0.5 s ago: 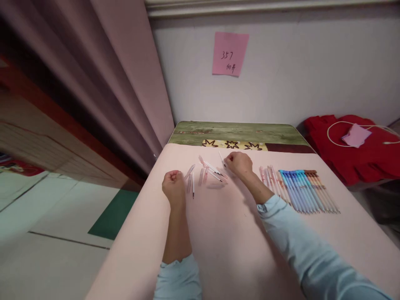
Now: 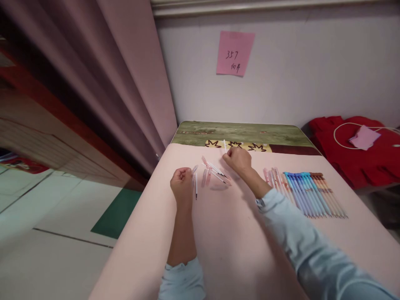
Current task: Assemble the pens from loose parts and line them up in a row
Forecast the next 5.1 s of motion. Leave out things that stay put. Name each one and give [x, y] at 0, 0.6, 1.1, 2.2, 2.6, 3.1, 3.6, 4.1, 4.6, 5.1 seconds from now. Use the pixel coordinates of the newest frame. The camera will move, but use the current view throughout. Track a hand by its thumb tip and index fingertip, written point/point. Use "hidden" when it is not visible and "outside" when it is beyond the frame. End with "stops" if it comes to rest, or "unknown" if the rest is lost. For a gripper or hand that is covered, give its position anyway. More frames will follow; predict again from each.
white pen refill: [226, 150] [206, 171] [184, 171] [194, 170] [195, 170] [195, 170] [195, 170] [196, 169] [200, 169] [194, 170]
clear pen barrel: hidden [231, 174] [231, 174] [228, 173] [220, 177] stops
left hand: [191, 169]/[191, 171] [203, 168]/[203, 173] [182, 167]/[183, 170] [196, 166]/[194, 167] [194, 166]/[193, 168] [196, 166]/[195, 167] [196, 166]/[195, 167] [197, 166]/[196, 167] [202, 166]/[202, 168] [196, 166]/[195, 168]
right hand: [228, 158]/[228, 160] [237, 172]/[236, 174] [238, 173]/[237, 175] [233, 176]/[233, 176] [226, 182]/[226, 182] stops

